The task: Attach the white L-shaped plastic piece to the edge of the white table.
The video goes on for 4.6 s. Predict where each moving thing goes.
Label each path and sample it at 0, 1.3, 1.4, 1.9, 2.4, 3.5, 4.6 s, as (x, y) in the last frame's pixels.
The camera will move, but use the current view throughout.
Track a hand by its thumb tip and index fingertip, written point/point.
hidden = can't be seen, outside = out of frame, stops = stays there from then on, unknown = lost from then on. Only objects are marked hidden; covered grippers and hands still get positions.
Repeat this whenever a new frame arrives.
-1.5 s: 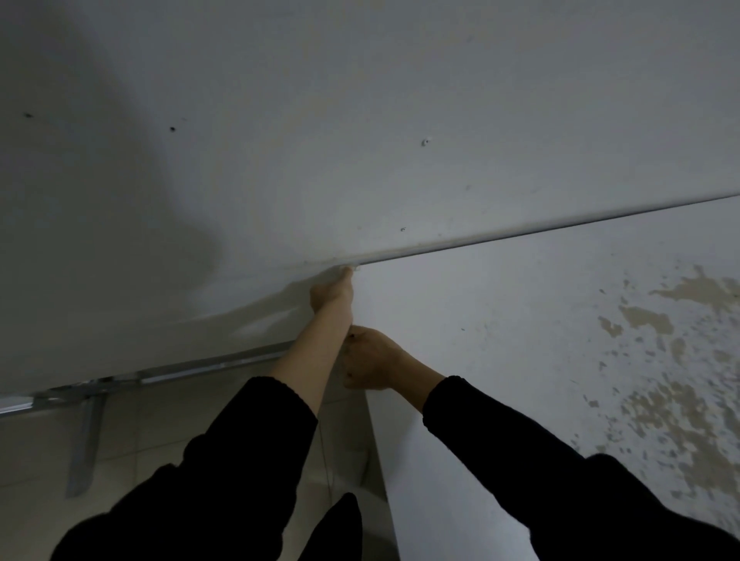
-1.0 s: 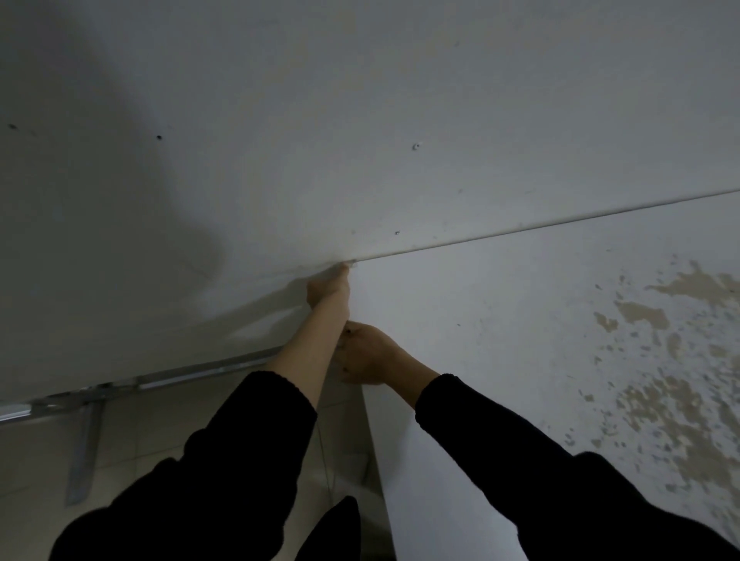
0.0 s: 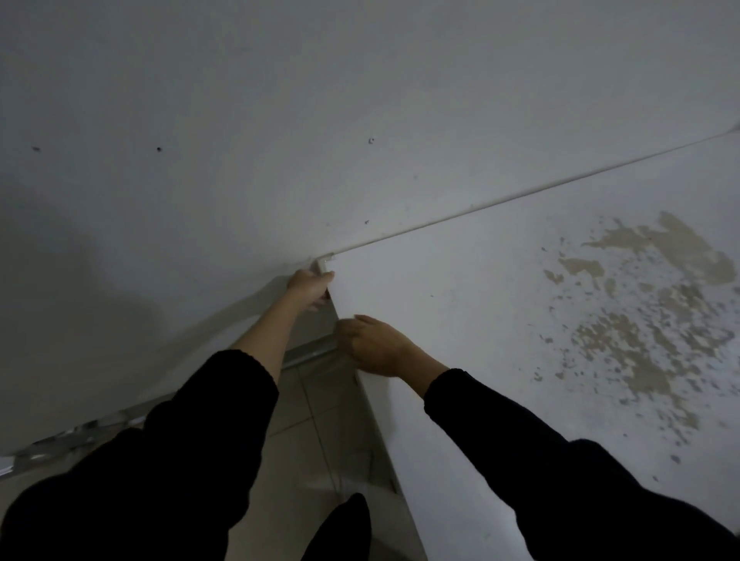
left hand: (332, 272)/(325, 284) outside outside outside outside outside outside
right hand: (347, 351)/(339, 343) outside outside outside outside outside outside

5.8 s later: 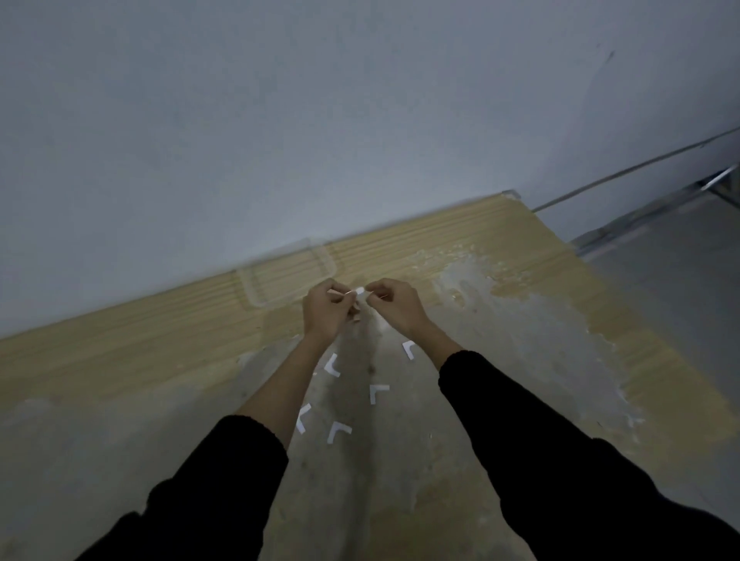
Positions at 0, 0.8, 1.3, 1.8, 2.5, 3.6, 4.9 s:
translucent L-shaped corner guard: (349, 294) (324, 325) (316, 355) (308, 340) (155, 391) hidden hidden
white L-shaped plastic piece: (360, 291) (346, 325) (360, 348) (357, 355) (351, 367) hidden hidden
left hand: (354, 294)/(351, 298) (338, 318)/(335, 323) (323, 332)/(315, 332) (307, 325)/(305, 332) (136, 384)/(148, 399) unknown
right hand: (371, 298)/(368, 291) (358, 318)/(355, 321) (377, 332)/(379, 347) (337, 335)/(332, 321) (171, 388)/(174, 387) unknown

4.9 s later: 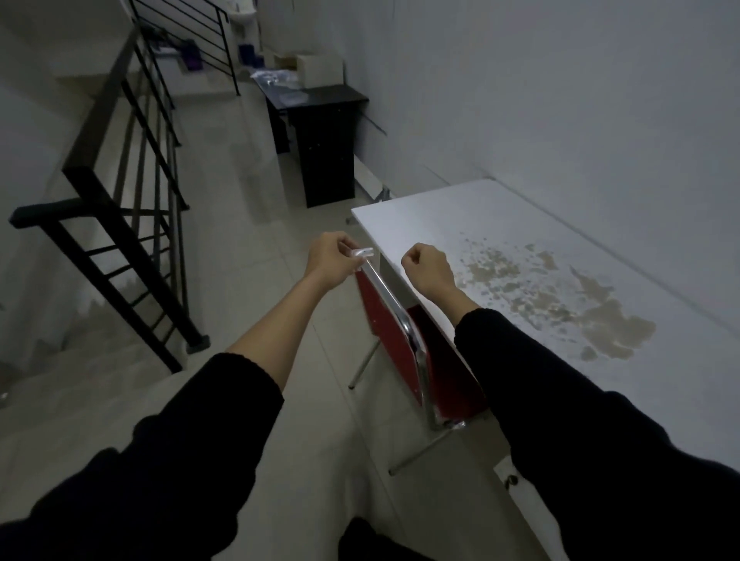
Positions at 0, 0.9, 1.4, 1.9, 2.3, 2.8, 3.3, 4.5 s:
translucent L-shaped corner guard: (363, 252) (341, 189) (349, 204) (354, 208) (356, 208) (355, 206) (357, 206) hidden
left hand: (366, 259)/(358, 254) (339, 193)/(336, 188) (347, 207)/(345, 204) (352, 209)/(349, 209) (354, 208)/(352, 209) (356, 211)/(352, 210) (357, 207)/(355, 212) (431, 182)/(435, 179)
right hand: (411, 260)/(406, 266) (356, 207)/(369, 195) (354, 221)/(363, 205) (355, 220)/(363, 205) (354, 222)/(363, 206) (355, 217)/(358, 204) (354, 219)/(359, 203) (444, 210)/(462, 204)

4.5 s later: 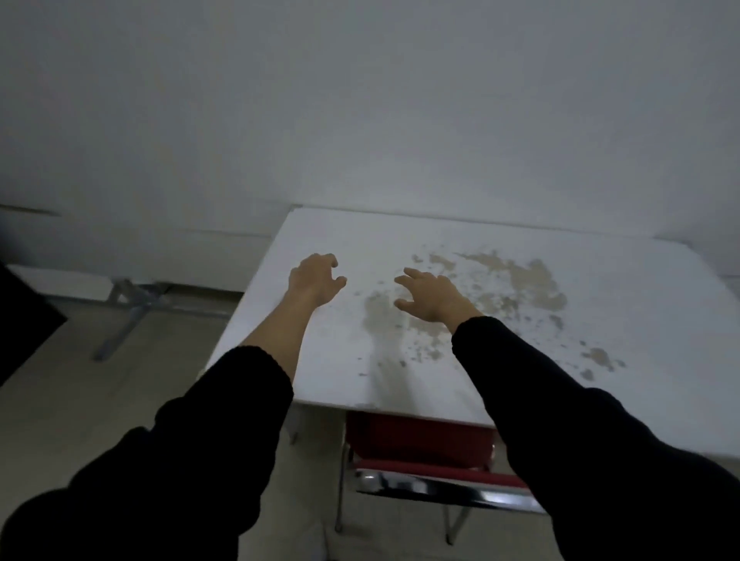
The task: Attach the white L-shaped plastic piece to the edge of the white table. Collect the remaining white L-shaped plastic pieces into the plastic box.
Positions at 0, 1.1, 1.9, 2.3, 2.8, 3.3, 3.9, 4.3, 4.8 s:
left hand: (344, 276)/(333, 265) outside outside outside outside outside outside outside outside
right hand: (396, 300)/(397, 276) outside outside outside outside outside outside outside outside

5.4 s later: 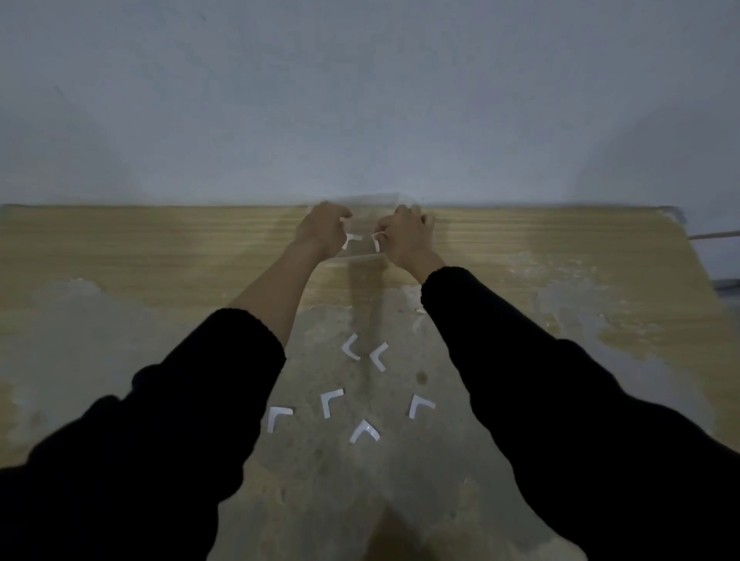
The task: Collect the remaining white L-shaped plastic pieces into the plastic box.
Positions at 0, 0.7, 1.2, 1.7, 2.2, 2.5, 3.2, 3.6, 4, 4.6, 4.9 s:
white L-shaped plastic piece: (349, 347) (352, 348) (348, 347) (342, 401) (340, 400) (329, 366) (348, 229) (349, 222) (344, 240) stops
white L-shaped plastic piece: (378, 356) (378, 356) (376, 358) (374, 392) (357, 432) (367, 429) (375, 226) stops
white L-shaped plastic piece: (330, 400) (330, 400) (330, 400) (330, 400) (326, 416) (319, 380) (343, 241) stops
white L-shaped plastic piece: (364, 430) (364, 430) (364, 430) (364, 430) (370, 438) (361, 435) (378, 236) (374, 224) (380, 229) stops
left hand: (337, 222)/(346, 212) (358, 326)/(339, 322) (355, 351)/(342, 354) (343, 411)/(328, 401) (340, 411)/(327, 395) (335, 371)/(319, 367) (349, 235)/(341, 231) (349, 228)/(337, 219) (337, 214)/(333, 210) (336, 355)/(330, 356) (270, 397)/(262, 388)
right hand: (379, 230)/(375, 230) (380, 341)/(384, 332) (374, 356)/(384, 356) (377, 387)/(379, 380) (364, 432)/(363, 422) (362, 426)/(365, 421) (380, 225)/(384, 227) (381, 221)/(385, 217) (411, 235)/(404, 229) (412, 402)/(419, 387) (420, 408)/(422, 396)

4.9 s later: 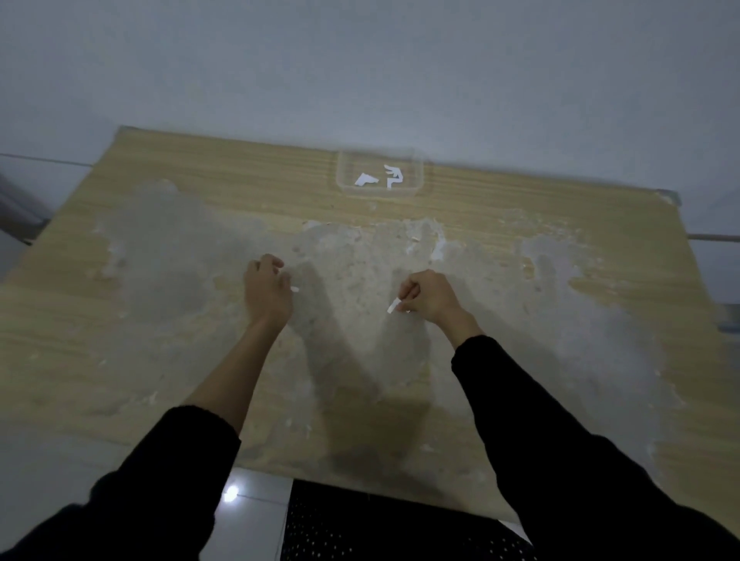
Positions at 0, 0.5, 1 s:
white L-shaped plastic piece: (394, 304) (394, 286) (401, 181)
white L-shaped plastic piece: (293, 289) (300, 296) (342, 195)
left hand: (282, 272)/(278, 267) (302, 293)/(287, 295) (338, 195)/(335, 197)
right hand: (399, 309)/(402, 300) (397, 288)/(402, 290) (402, 194)/(412, 186)

